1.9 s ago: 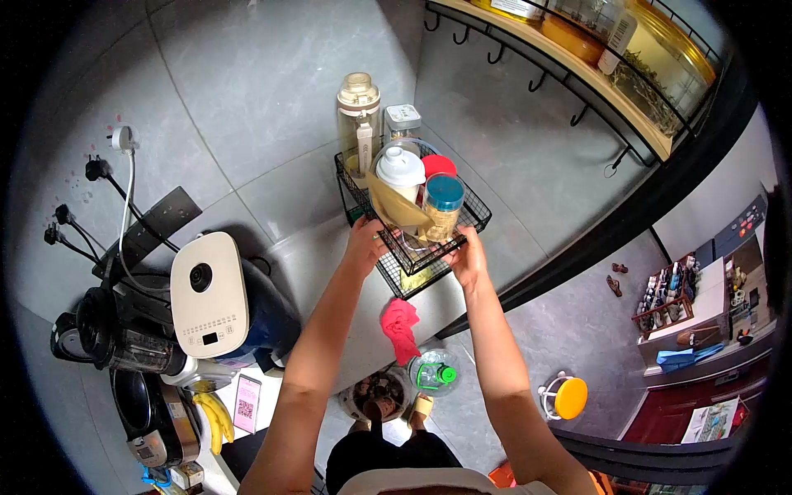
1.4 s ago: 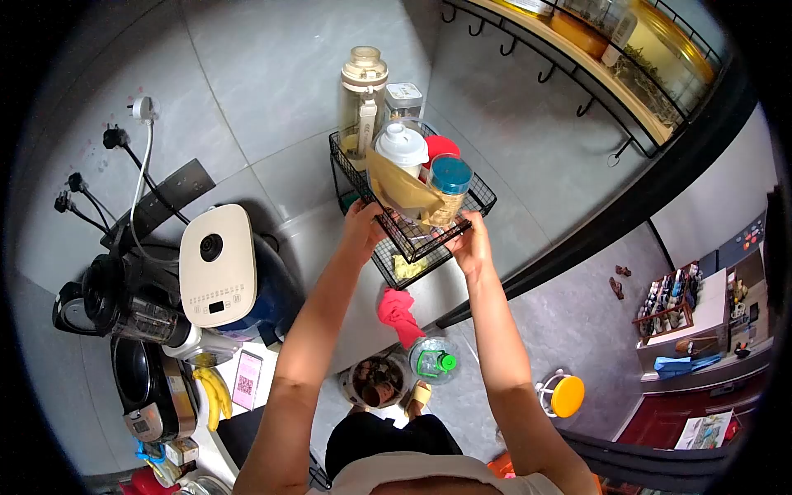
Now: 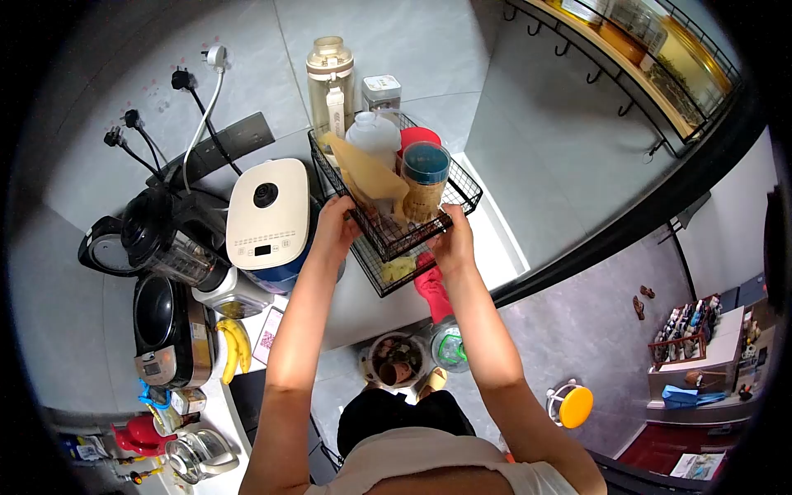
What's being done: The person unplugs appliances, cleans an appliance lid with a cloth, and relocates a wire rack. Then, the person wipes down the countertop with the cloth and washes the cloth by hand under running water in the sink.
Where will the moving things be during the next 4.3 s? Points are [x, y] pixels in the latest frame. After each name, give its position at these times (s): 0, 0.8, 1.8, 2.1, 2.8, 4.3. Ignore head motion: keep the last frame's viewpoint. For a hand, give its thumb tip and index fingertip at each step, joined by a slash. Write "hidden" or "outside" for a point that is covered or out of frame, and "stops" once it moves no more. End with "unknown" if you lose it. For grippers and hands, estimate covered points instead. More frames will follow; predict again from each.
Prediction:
black wire rack with bottles and jars: [394, 192] [433, 274] [376, 487] outside outside outside
left hand: [352, 200]/[363, 196] [385, 277]/[387, 270] [355, 470]/[341, 453] outside outside outside
right hand: [447, 204]/[442, 207] [490, 266]/[478, 266] [442, 432]/[432, 423] [393, 470]/[381, 462] outside outside

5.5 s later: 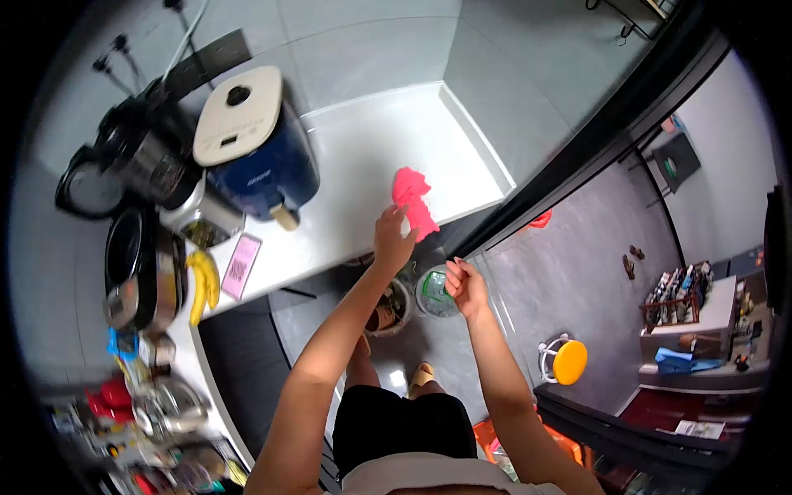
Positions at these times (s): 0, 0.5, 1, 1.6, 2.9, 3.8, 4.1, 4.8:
pink cleaning cloth: [413, 202] [408, 192] [403, 156] [366, 134] [466, 168] [481, 164] [469, 169] [406, 192]
left hand: [414, 228]/[407, 206] [401, 188]/[403, 178] [411, 153]/[399, 142] [375, 132]/[354, 123] [468, 163]/[481, 163] [470, 163]/[486, 168] [457, 169]/[471, 176] [391, 196]/[410, 196]
right hand: [462, 263]/[455, 259] [444, 236]/[441, 233] [448, 192]/[444, 190] [459, 171]/[463, 167] [492, 183]/[496, 175] [493, 186]/[492, 175] [476, 191]/[476, 185] [414, 213]/[418, 205]

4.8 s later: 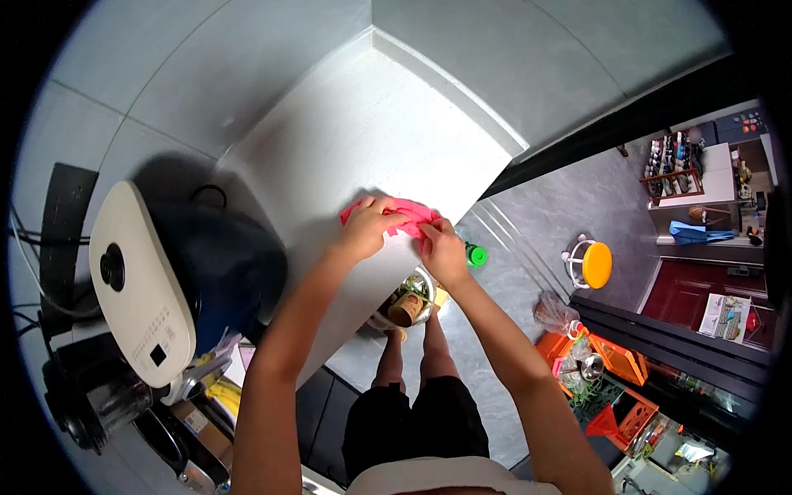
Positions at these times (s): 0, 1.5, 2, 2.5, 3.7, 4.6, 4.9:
pink cleaning cloth: [398, 214] [398, 324] [464, 242] [510, 161] [428, 237] [399, 310] [365, 332]
left hand: [381, 226]/[406, 218] [397, 337]/[392, 315] [408, 263]/[408, 244] [403, 236]/[411, 230] [362, 308]/[369, 299] [325, 378]/[327, 370] [324, 384]/[327, 377]
right hand: [421, 240]/[422, 226] [415, 324]/[410, 313] [470, 249]/[477, 232] [510, 165]/[522, 155] [430, 252]/[428, 233] [401, 313]/[401, 296] [366, 335]/[364, 324]

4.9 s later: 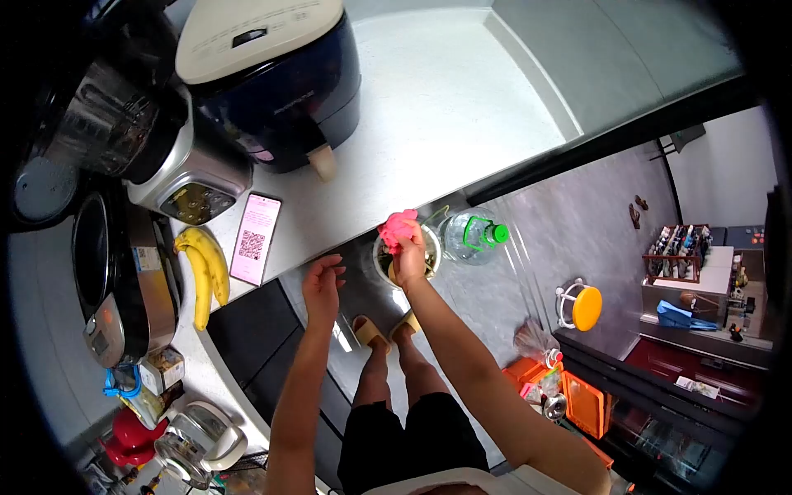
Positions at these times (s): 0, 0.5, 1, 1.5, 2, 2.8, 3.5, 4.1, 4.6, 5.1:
pink cleaning cloth: [397, 230] [361, 268] [325, 336] outside outside outside outside outside outside outside
left hand: [329, 268]/[337, 259] [293, 299]/[298, 291] [289, 384]/[287, 374] outside outside outside outside outside outside outside
right hand: [396, 234]/[400, 219] [371, 270]/[361, 264] [331, 327]/[313, 324] outside outside outside outside outside outside outside

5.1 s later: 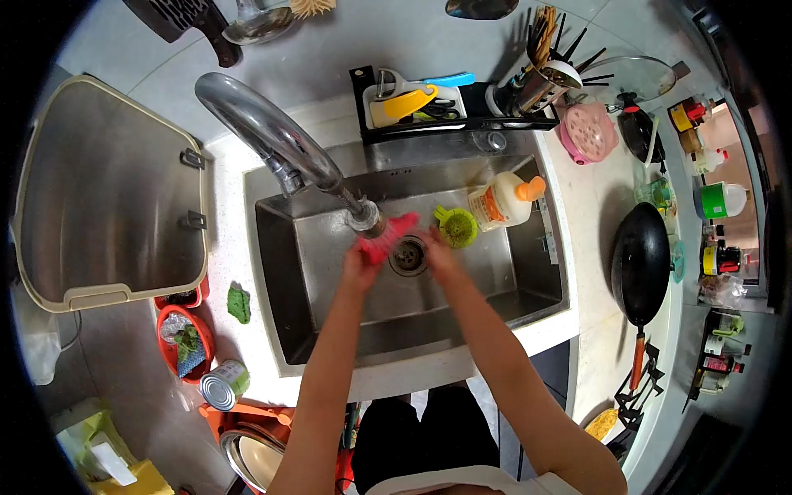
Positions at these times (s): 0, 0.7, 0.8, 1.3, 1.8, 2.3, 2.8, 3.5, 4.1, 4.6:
pink cleaning cloth: [386, 238] [378, 247] [372, 245] [397, 257] [461, 246] [515, 209] [503, 218] [466, 260] [465, 262] [455, 261]
metal faucet lever handle: hidden hidden hidden [274, 164] [316, 165] stops
left hand: [366, 234]/[376, 227] [353, 244]/[351, 238] [345, 245]/[338, 238] [304, 173]/[300, 166] [453, 245]/[462, 236] [507, 210]/[512, 181] [488, 211]/[494, 192] [467, 257]/[468, 241] [470, 284]/[467, 266] [453, 281]/[452, 263]
right hand: [421, 228]/[417, 228] [399, 230]/[392, 226] [390, 228]/[385, 220] [410, 230]/[399, 236] [446, 260]/[451, 250] [526, 166]/[518, 176] [557, 196]/[556, 192] [478, 261]/[453, 252] [479, 249]/[454, 245] [471, 255]/[445, 251]

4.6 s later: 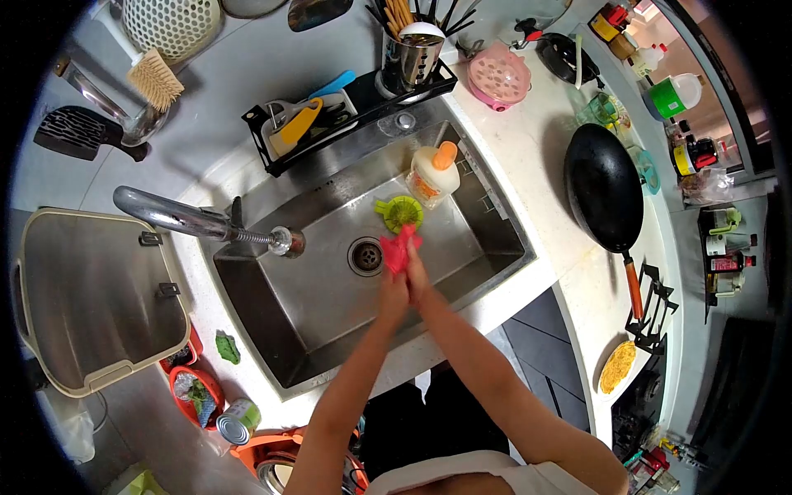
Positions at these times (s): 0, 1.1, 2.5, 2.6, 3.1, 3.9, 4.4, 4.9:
left hand: [400, 269]/[396, 252] [410, 273]/[405, 256] [407, 261]/[404, 260] [384, 247]/[380, 250] [376, 249]/[372, 252] [398, 265]/[396, 267] [398, 263]/[390, 277] [392, 263]/[389, 258]
right hand: [409, 240]/[386, 243] [409, 241]/[392, 244] [406, 246]/[383, 254] [400, 256]/[379, 259] [395, 257]/[378, 258] [395, 234]/[377, 234] stops

